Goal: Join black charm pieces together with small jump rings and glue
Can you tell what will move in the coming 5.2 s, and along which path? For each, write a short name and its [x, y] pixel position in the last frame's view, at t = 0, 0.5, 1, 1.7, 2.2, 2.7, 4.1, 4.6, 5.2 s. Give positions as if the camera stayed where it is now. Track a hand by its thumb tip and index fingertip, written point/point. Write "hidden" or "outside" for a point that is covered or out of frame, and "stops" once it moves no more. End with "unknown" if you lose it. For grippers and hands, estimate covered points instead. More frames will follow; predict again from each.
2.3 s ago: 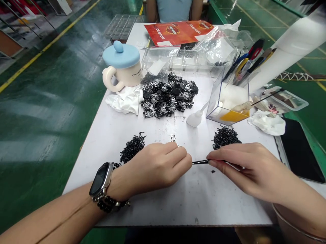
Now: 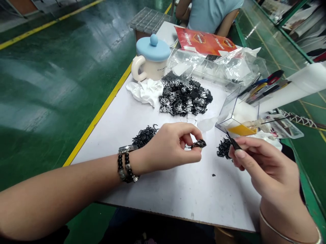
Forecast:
black tweezers: [236, 145] [212, 157] [212, 156] [207, 146] [211, 147] [217, 149] stops
black charm piece: [199, 144] [197, 134] [195, 135] [192, 130] [200, 143] [200, 145] [202, 158] [210, 168] [210, 168]
small translucent glue bottle: [206, 124] [206, 124] [206, 124] [206, 124] [206, 124] [206, 124] [280, 125] [314, 176] [302, 174]
left hand: [197, 149]/[200, 142] [197, 135]/[192, 132] [197, 135]/[191, 132] [193, 129]/[187, 132] [203, 144]/[197, 142] [206, 146]/[197, 143] [207, 161]/[192, 151] [217, 172]/[202, 161] [216, 170]/[203, 162]
right hand: [235, 157]/[233, 144] [214, 162]/[213, 156] [213, 161]/[212, 155] [206, 149]/[208, 142] [196, 153]/[201, 136] [197, 155]/[202, 139] [309, 124]/[274, 138] [320, 176]/[294, 167] [289, 179]/[282, 166]

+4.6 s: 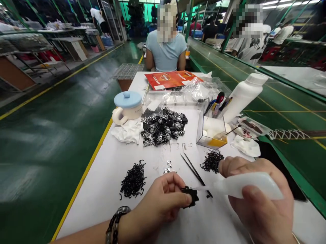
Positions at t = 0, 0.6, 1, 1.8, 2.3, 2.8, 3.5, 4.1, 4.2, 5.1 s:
black charm piece: [190, 197] [190, 196] [190, 196] [187, 191] [186, 190] [185, 191] [185, 190] stops
small translucent glue bottle: [247, 186] [237, 187] [237, 189] [236, 196] [252, 160] [185, 145] stops
thin black-handled applicator stick: [230, 131] [230, 131] [230, 131] [230, 131] [230, 131] [239, 136] [252, 142] [214, 165] [217, 166] [272, 131]
left hand: [194, 199]/[183, 190] [194, 197]/[185, 191] [194, 198]/[184, 191] [190, 191]/[181, 184] [189, 191]/[180, 185] [188, 191]/[180, 185] [189, 191]/[179, 185] [189, 190]/[180, 184] [189, 189]/[179, 183] [186, 188]/[178, 184]
right hand: [248, 186]/[238, 180] [235, 193]/[230, 181] [232, 195]/[228, 183] [237, 208]/[228, 193] [262, 163]/[255, 157] [206, 145]/[214, 136] [242, 144]/[259, 129] [215, 161]/[221, 143] [216, 163]/[221, 144] [266, 131]/[296, 119]

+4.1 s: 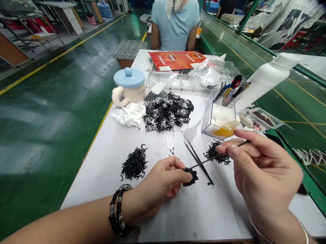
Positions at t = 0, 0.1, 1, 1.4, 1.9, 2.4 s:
thin black-handled applicator stick: [220, 155] [223, 156] [294, 122] [240, 118] stops
small printed plastic packet: [263, 119] [263, 119] [263, 119] [263, 119] [263, 117] [256, 119]
left hand: [194, 177]/[183, 171] [193, 176]/[183, 170] [190, 175]/[182, 171] [189, 175]/[181, 170] [190, 173]/[182, 169] [189, 172]/[181, 167]
right hand: [227, 150]/[238, 130] [228, 152]/[239, 132] [293, 120]/outside [256, 117]/[273, 97] [271, 115]/[278, 117] [256, 114]/[264, 116]

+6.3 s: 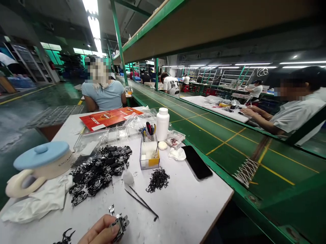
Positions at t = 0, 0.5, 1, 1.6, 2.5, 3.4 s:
black charm piece: hidden hidden [117, 227] [109, 230] [111, 239] [112, 239]

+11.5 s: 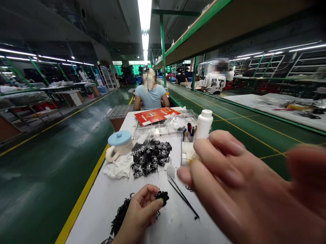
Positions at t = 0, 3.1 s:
left hand: [165, 196]/[160, 194] [171, 203]/[170, 202]

